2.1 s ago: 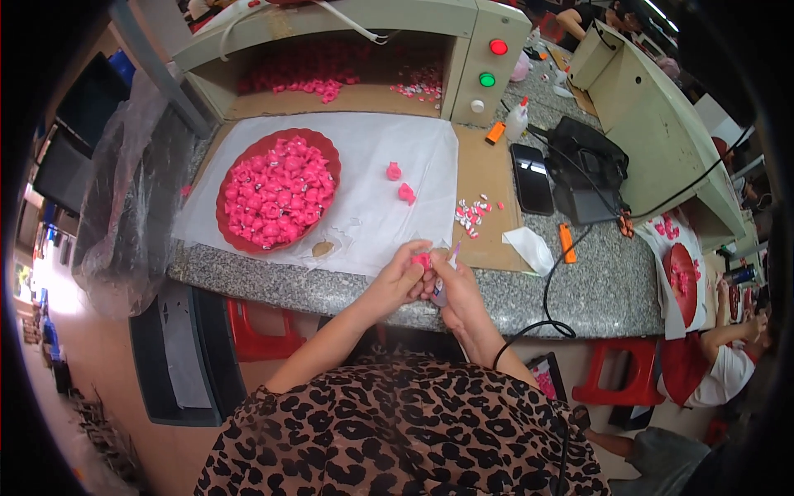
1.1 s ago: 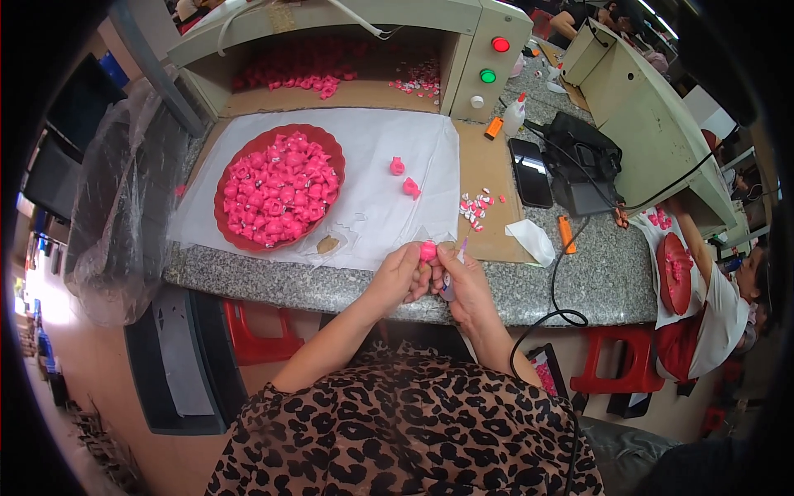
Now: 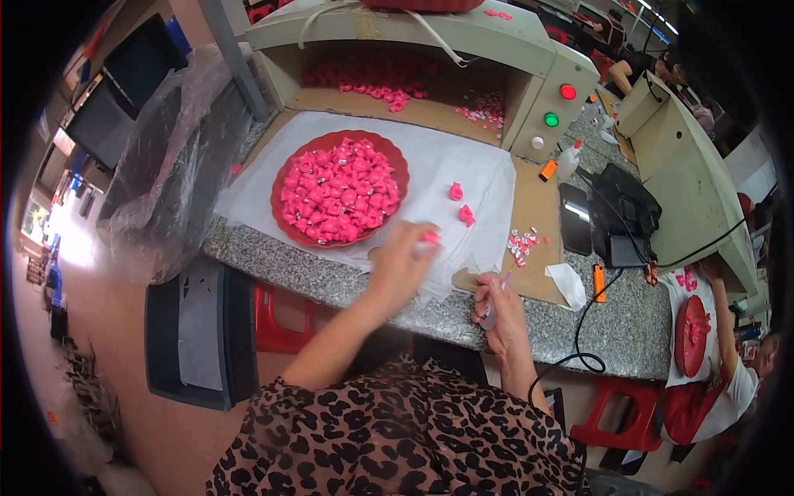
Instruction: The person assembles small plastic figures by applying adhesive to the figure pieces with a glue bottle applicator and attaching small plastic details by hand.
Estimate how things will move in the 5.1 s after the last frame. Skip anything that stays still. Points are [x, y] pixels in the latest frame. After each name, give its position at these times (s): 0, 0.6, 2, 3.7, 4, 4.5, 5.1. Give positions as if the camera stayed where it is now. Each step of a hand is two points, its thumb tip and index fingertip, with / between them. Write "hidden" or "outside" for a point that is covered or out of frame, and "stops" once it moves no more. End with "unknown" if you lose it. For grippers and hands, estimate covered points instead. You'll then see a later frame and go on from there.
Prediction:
small translucent glue bottle with purple needle tip: [491, 310] [484, 300] [516, 295] [514, 294] [519, 291] stops
small pink plastic figure: [466, 216] [452, 208] [463, 266] [464, 267] [466, 266] [462, 267] [462, 271]
left hand: [435, 250]/[433, 234] [462, 221]/[447, 205] [464, 277]/[467, 263] [463, 277]/[467, 265] [463, 277]/[469, 264] [457, 268]/[470, 261] [457, 273]/[472, 265]
right hand: [492, 284]/[484, 284] [495, 290]/[483, 280] [514, 292]/[520, 288] [505, 292]/[513, 290] [513, 288]/[518, 287] [517, 282]/[522, 280] [507, 285]/[515, 284]

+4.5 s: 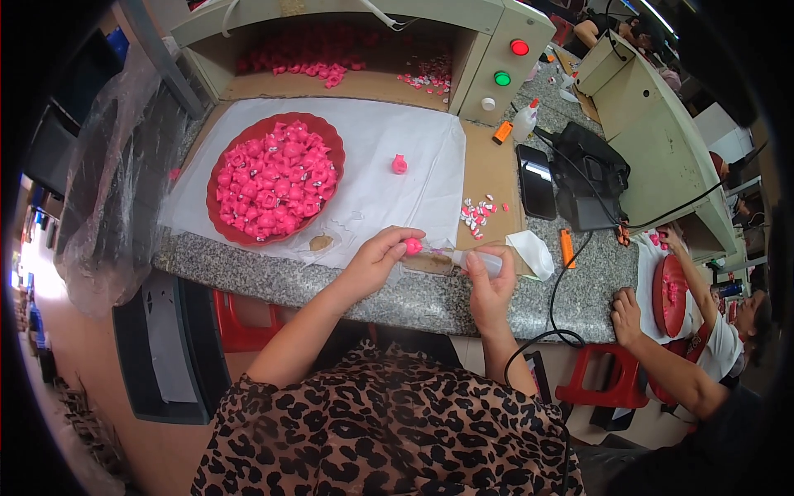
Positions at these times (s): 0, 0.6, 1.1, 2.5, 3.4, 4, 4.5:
small translucent glue bottle with purple needle tip: [480, 262] [474, 263] hidden [513, 259] [484, 265] [462, 272] [457, 272]
left hand: [408, 248]/[423, 239] [409, 253]/[425, 243] [408, 250]/[423, 241] [415, 248]/[412, 241] [426, 255]/[431, 242] [429, 258]/[433, 247] [431, 263]/[434, 254]

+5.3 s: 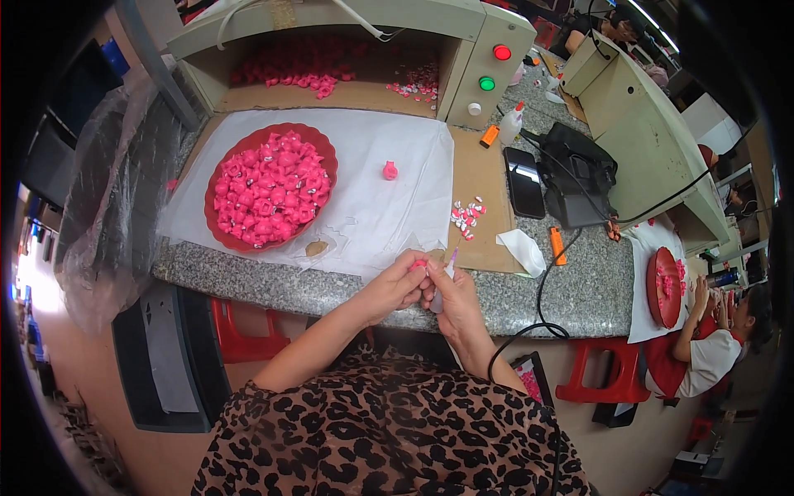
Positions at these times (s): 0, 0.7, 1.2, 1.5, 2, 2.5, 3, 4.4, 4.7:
small translucent glue bottle with purple needle tip: [444, 283] [441, 283] [442, 286] [447, 291] [440, 277] [452, 257] [463, 246] [452, 260] [456, 258]
small pink plastic figure: [419, 265] [419, 264] [418, 260] [346, 219] hidden hidden hidden hidden hidden
small pink plastic figure: [390, 171] [390, 171] [390, 171] [390, 171] [400, 197] [413, 228] [396, 232] hidden [396, 240]
left hand: [425, 266]/[437, 270] [427, 267]/[437, 273] [415, 262]/[425, 263] [334, 222]/[352, 224] [398, 183]/[403, 161] [416, 239]/[419, 234] [400, 245]/[400, 228] unknown
right hand: [436, 264]/[428, 274] [435, 263]/[428, 276] [439, 256]/[433, 268] [444, 261]/[438, 272] [449, 263]/[437, 261] [466, 249]/[454, 243] [465, 246]/[462, 240] [445, 259]/[452, 254] [449, 255]/[455, 252]

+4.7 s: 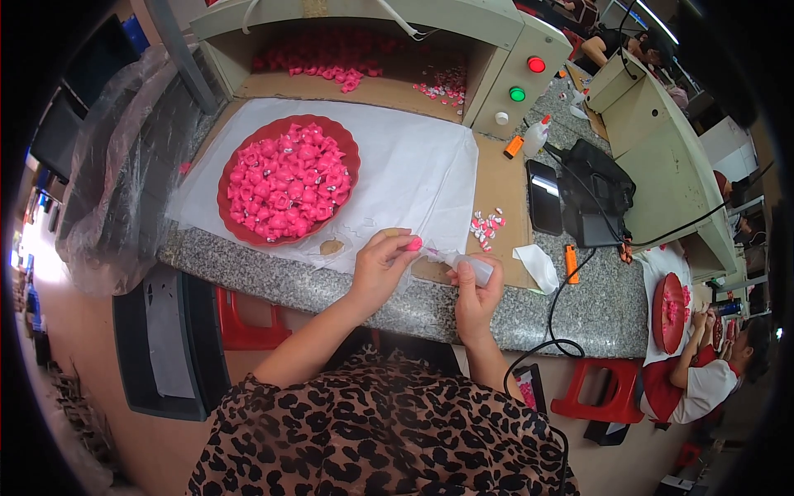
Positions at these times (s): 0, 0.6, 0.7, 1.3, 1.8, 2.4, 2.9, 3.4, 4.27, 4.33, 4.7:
small translucent glue bottle with purple needle tip: [473, 269] [481, 263] [486, 261] [484, 264] [483, 266] [485, 267] [481, 271] [481, 272] [516, 267] [513, 267] [509, 259]
small pink plastic figure: [413, 244] [417, 245] [418, 246] [418, 254] [417, 256] [418, 257] [419, 255] [419, 252] [423, 244] [428, 245] [430, 254]
left hand: [416, 255]/[417, 243] [417, 254]/[420, 240] [417, 255]/[425, 242] [413, 249]/[428, 251] [415, 253]/[428, 253] [415, 254]/[428, 254] [414, 252]/[427, 251] [413, 252]/[423, 248] [423, 253]/[420, 248] [427, 255]/[424, 250] [430, 264]/[426, 257]
right hand: [466, 265]/[473, 262] [482, 260]/[482, 258] [494, 258]/[490, 255] [478, 261]/[483, 256] [474, 264]/[482, 259] [476, 264]/[483, 260] [473, 270]/[480, 266] [472, 270]/[478, 269] [517, 260]/[512, 255] [514, 255]/[509, 254] [493, 254]/[499, 258]

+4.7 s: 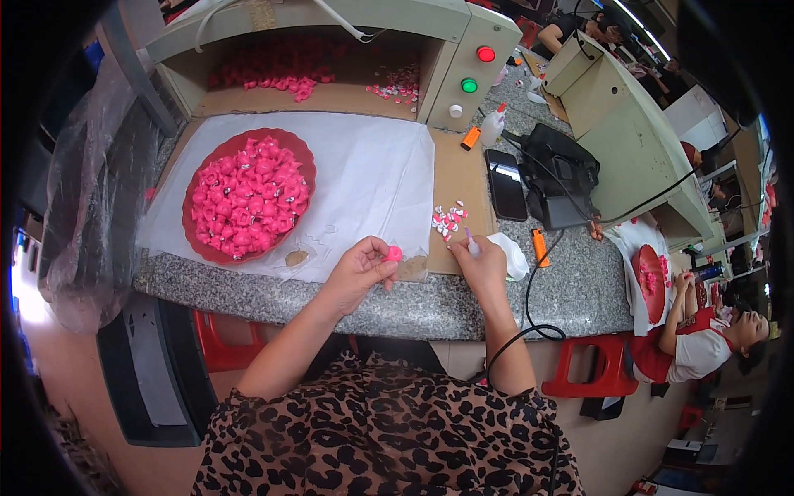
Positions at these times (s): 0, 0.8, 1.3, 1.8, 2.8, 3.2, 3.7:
small translucent glue bottle with purple needle tip: [475, 250] [471, 249] [442, 264] [434, 270] [429, 273] [426, 280] [418, 284]
left hand: [395, 264]/[390, 258] [395, 263]/[402, 247] [398, 263]/[398, 252] [398, 264]/[399, 255] [406, 272]/[423, 265] [406, 263]/[420, 264] [399, 262]/[415, 265]
right hand: [458, 247]/[465, 250] [456, 255]/[461, 253] [418, 258]/[418, 256] [409, 264]/[410, 264] stops

